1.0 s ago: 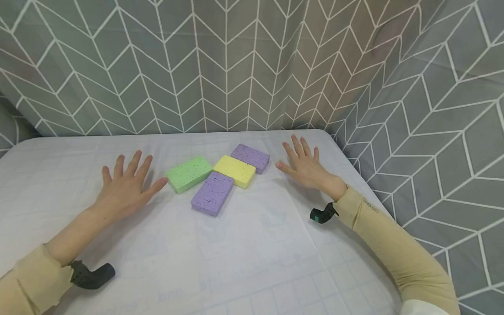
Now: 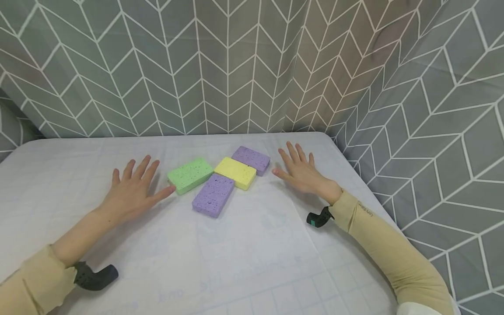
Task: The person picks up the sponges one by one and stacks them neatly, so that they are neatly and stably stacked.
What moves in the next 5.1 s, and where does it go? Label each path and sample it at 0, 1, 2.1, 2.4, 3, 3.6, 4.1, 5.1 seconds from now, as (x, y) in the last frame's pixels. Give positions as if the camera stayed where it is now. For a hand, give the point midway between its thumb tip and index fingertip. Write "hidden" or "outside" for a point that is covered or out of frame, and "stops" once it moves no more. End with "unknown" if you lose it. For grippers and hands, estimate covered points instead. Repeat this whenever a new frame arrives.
left hand: (159, 175) (174, 178) stops

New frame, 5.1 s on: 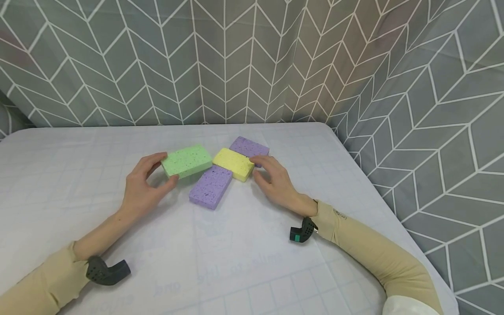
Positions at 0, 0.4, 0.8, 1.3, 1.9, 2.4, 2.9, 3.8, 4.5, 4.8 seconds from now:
green sponge: (187, 162) (191, 164) (198, 168) (207, 173) (215, 180) (216, 183) (219, 187) (220, 198) (222, 206) (224, 211)
left hand: (167, 168) (170, 169) (177, 173) (184, 179) (192, 185) (194, 189) (195, 192) (198, 204) (200, 212) (202, 218)
right hand: (251, 166) (250, 167) (248, 168) (244, 171) (241, 176) (237, 181) (238, 184) (239, 194) (240, 203) (241, 206)

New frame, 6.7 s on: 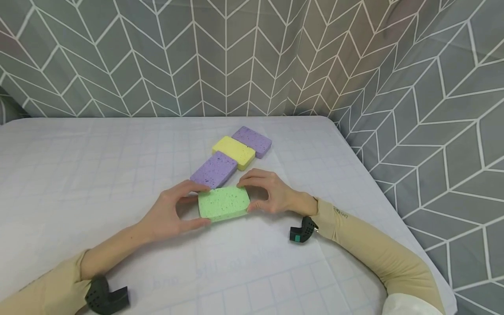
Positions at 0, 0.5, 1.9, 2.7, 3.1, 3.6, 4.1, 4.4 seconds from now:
green sponge: (224, 204) (222, 200) (219, 195) stops
left hand: (206, 209) (204, 203) (200, 198) stops
right hand: (239, 199) (238, 196) (235, 192) (235, 191) (237, 182) (241, 173) (244, 170) (248, 165)

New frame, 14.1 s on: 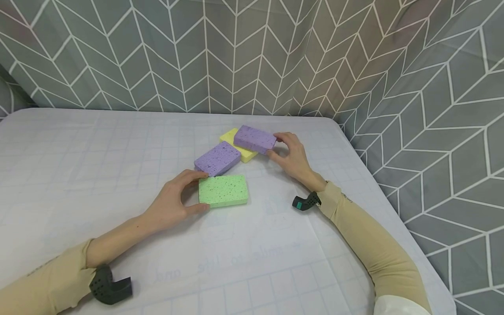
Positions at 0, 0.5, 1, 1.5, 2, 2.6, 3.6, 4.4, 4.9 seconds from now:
purple sponge: (254, 140) (253, 142) (249, 145) (248, 147) (247, 148) (247, 148) (244, 150) (242, 154) (238, 159)
right hand: (270, 143) (268, 144) (266, 148) (264, 150) (263, 151) (262, 150) (260, 151) (258, 155) (255, 159)

